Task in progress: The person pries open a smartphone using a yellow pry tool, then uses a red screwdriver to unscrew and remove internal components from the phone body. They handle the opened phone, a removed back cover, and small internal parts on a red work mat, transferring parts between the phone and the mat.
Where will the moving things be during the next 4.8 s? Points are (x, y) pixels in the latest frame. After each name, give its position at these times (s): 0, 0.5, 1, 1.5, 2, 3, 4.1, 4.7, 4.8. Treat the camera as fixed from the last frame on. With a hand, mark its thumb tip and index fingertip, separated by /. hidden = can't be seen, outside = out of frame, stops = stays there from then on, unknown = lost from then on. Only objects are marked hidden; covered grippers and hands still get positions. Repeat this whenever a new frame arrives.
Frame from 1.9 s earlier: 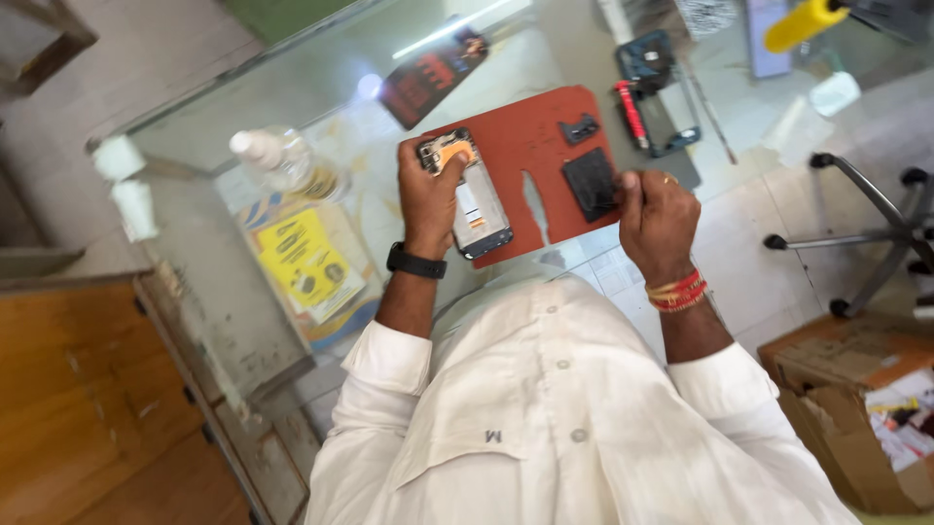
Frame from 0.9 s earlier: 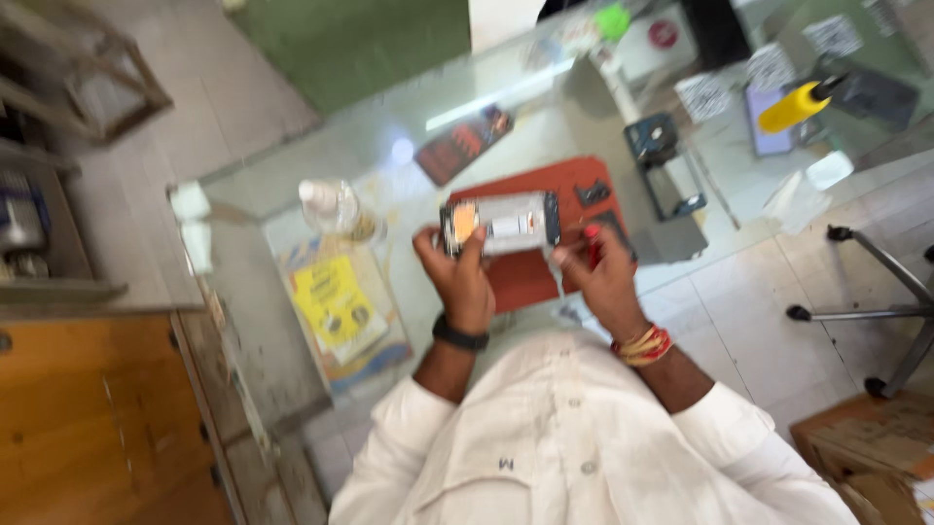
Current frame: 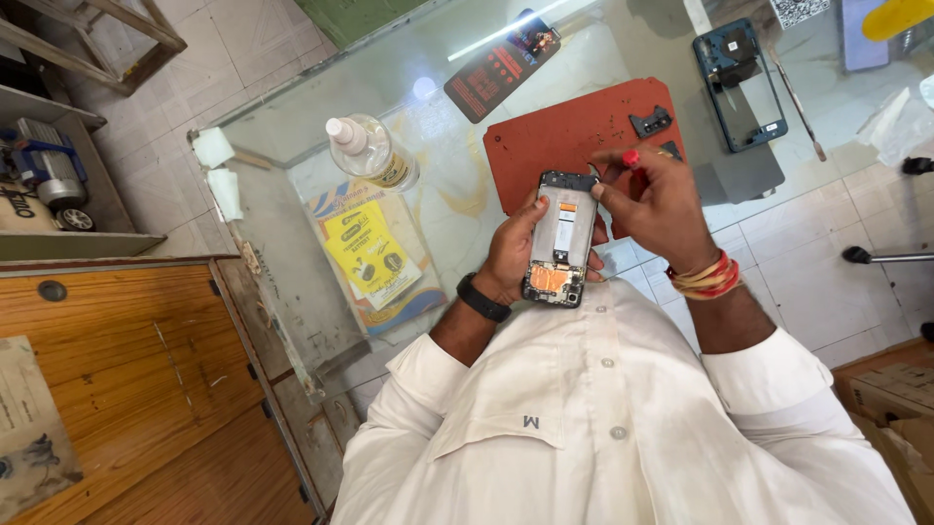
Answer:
opened smartphone chassis: (560, 239) (569, 243) (573, 250) (573, 254) (564, 261) (554, 276) (564, 282) (571, 280) (572, 282)
red screwdriver: (635, 171) (594, 220) (593, 226) (632, 234) (650, 243) (687, 246) (674, 275) (656, 281) (671, 271)
small black speaker module: (568, 181) (567, 181) (575, 186) (593, 191) (591, 197) (575, 213) (584, 217) stops
left hand: (538, 193)/(582, 185) (538, 193)/(582, 166) (557, 199)/(586, 162) (555, 205)/(601, 187) (551, 206)/(602, 195) (532, 219)/(590, 198) (543, 223)/(604, 202) stops
right hand: (599, 192)/(599, 167) (577, 192)/(584, 186) (588, 191)/(595, 189) (592, 205)/(627, 202) (599, 216)/(641, 196) (660, 238)/(677, 232) (645, 268)/(662, 259) (639, 257)/(637, 258) (643, 256)/(665, 253)

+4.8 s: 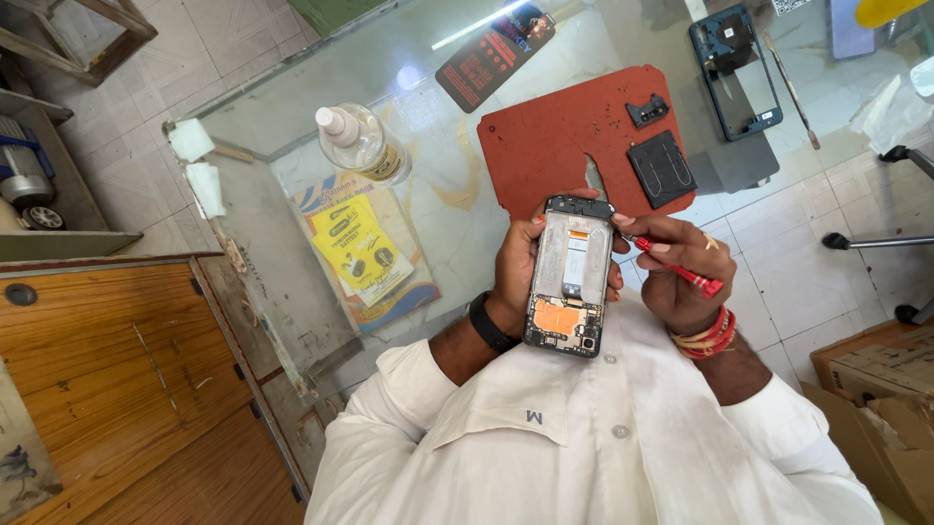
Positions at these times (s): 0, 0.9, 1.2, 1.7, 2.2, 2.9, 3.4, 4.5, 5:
red screwdriver: (671, 264) (652, 279) (661, 279) (704, 227) (656, 249) (608, 287) (635, 298) (666, 296) (719, 257)
small black speaker module: (581, 207) (584, 205) (582, 205) (579, 213) (583, 215) (578, 215) (582, 219) (592, 215) (661, 202)
right hand: (641, 249)/(664, 246) (621, 253)/(637, 260) (630, 264)/(648, 261) (670, 221)/(671, 209) (610, 235)/(614, 214) (614, 226)/(609, 200) (609, 238)/(619, 215) (622, 230)/(630, 217) (673, 202)/(682, 193)

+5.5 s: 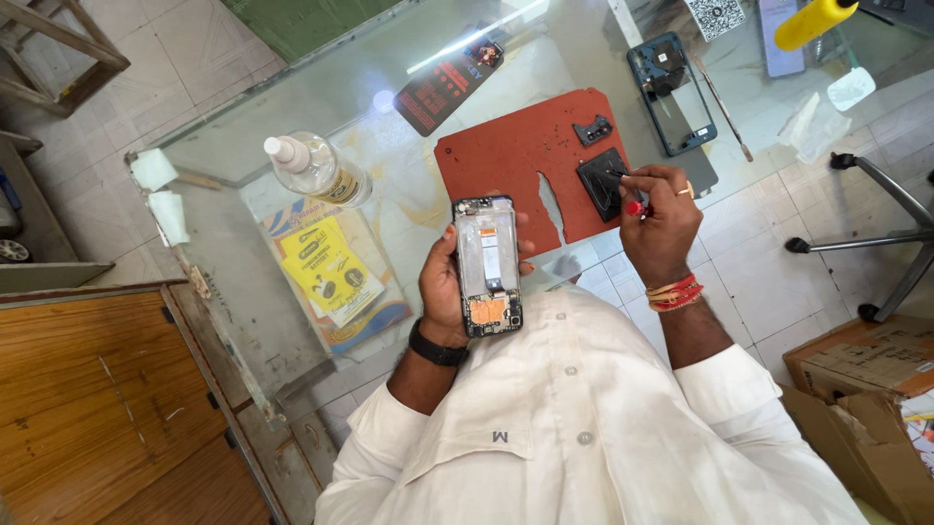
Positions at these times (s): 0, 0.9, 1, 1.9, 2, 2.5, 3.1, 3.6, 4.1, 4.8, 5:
opened smartphone chassis: (487, 265) (509, 267) (510, 267) (484, 215) (486, 211) (492, 230) (499, 247) (502, 250) (493, 233) (503, 216) (515, 199)
red screwdriver: (636, 209) (560, 284) (560, 282) (537, 256) (544, 250) (554, 247) (582, 236) (600, 208) (529, 243) (547, 234) (565, 230)
left hand: (449, 225)/(501, 199) (478, 228)/(521, 213) (482, 231)/(522, 213) (452, 200)/(448, 147) (447, 210)/(448, 147) (450, 218)/(453, 160) (463, 230)/(469, 178) (468, 223)/(488, 188) (460, 208)/(463, 172) (467, 203)/(463, 183) (472, 200)/(466, 183)
right hand: (625, 185)/(628, 181) (525, 234)/(523, 219) (530, 234)/(521, 218) (500, 291)/(523, 207) (509, 276)/(532, 206) (515, 272)/(527, 232) (541, 252)/(543, 243) (561, 224)/(563, 226) (502, 299)/(529, 204) (505, 278)/(532, 195) (513, 262)/(557, 174)

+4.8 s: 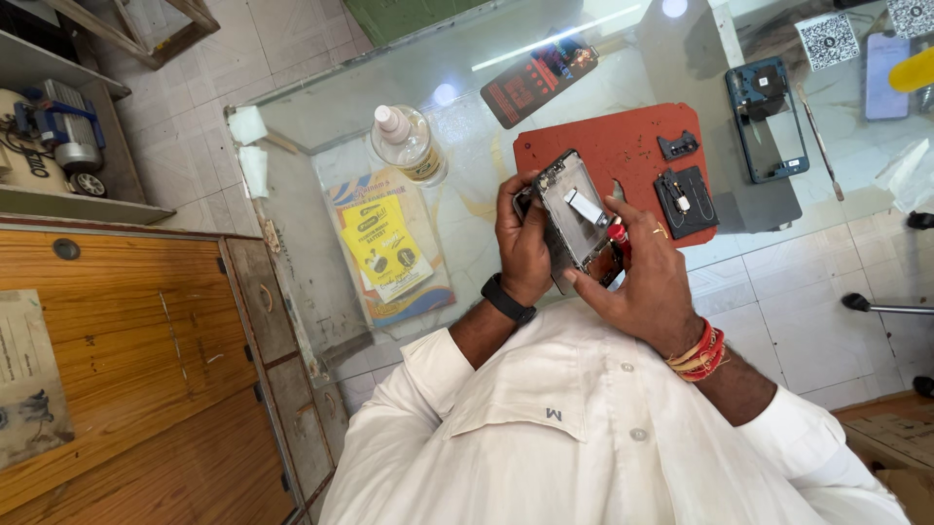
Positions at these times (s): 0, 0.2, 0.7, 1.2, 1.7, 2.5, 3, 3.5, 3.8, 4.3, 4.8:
opened smartphone chassis: (575, 216) (594, 199) (598, 220) (675, 196) (653, 198) (622, 197) (624, 197) (608, 240) (618, 263) (596, 227) (619, 217)
red screwdriver: (620, 239) (641, 237) (651, 246) (725, 238) (704, 217) (673, 211) (676, 213) (654, 238) (645, 253) (701, 211) (685, 199)
phone display panel with flex cable: (546, 242) (556, 244) (559, 251) (532, 250) (498, 253) (462, 269) (471, 259) stops
left hand: (540, 198)/(538, 178) (545, 196)/(542, 178) (532, 196)/(536, 180) (477, 216)/(500, 195) (453, 247)/(441, 218) (463, 308)/(392, 281) (493, 298)/(435, 282) (540, 294)/(499, 263) (624, 305)/(602, 226) (608, 266)/(559, 205) (638, 256)/(591, 190)
right hand: (569, 276)/(611, 198) (580, 261)/(643, 181) (597, 282)/(630, 210) (656, 257)/(700, 207) (655, 250)/(683, 196) (632, 249)/(651, 191) (631, 250)/(654, 190) (639, 281)/(634, 203) (648, 291)/(616, 222) (653, 240)/(675, 176) (645, 210)/(634, 199)

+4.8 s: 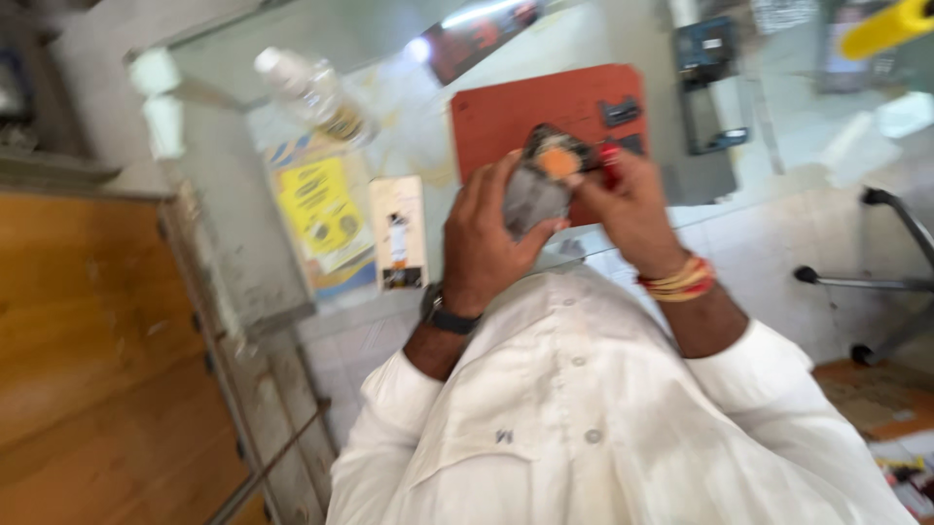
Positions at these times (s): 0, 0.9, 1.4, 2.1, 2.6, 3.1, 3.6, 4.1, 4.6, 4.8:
opened smartphone chassis: (544, 182) (523, 200) (529, 220) (527, 219) (527, 219) (528, 219) (527, 221) (526, 209) (522, 204) (530, 204)
red screwdriver: (610, 165) (719, 179) (540, 190) (536, 176) (541, 182) (549, 169) (542, 142) (542, 155) (540, 161) (532, 160)
left hand: (562, 224)/(514, 153) (510, 176)/(528, 151) (515, 191)/(519, 169) (516, 193)/(520, 169) (518, 194)/(522, 171) (521, 196)/(525, 169) (520, 198)/(522, 166) (513, 176)/(515, 150) (504, 162)/(510, 152) (502, 162)/(507, 151)
right hand: (570, 175)/(561, 164) (690, 180)/(679, 177) (506, 180)/(518, 169) (504, 173)/(515, 164) (507, 179)/(516, 172) (511, 178)/(517, 171) (509, 152)/(514, 150) (505, 150)/(519, 148) (505, 155)/(515, 149) (497, 158)/(506, 148)

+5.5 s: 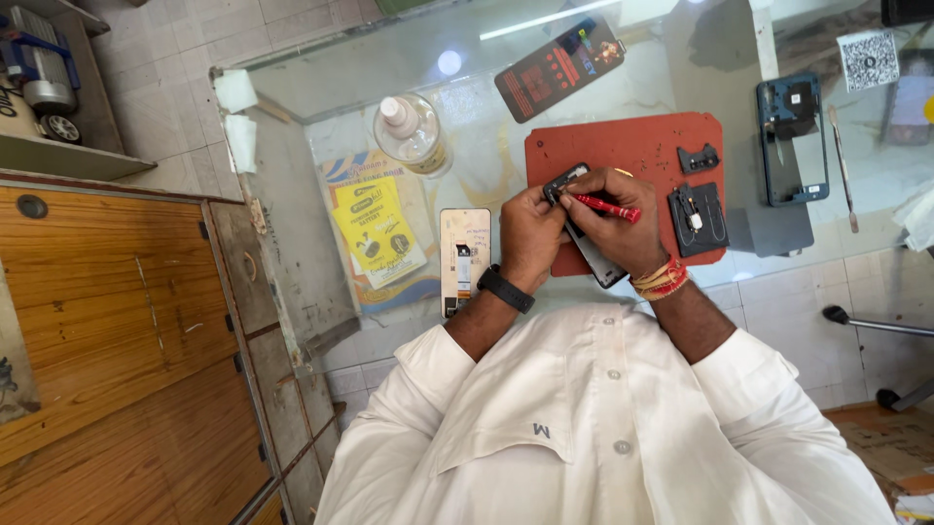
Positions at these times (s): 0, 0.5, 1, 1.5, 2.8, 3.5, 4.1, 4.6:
opened smartphone chassis: (588, 230) (586, 232) (587, 230) (586, 231) (585, 234) (587, 232) (588, 229) (590, 212)
left hand: (566, 197)/(572, 191) (564, 201)/(568, 193) (566, 198)/(570, 192) (565, 203)/(569, 195) (562, 207)/(569, 197) (565, 202)/(571, 193) (557, 209)/(565, 194) (546, 167)/(565, 175)

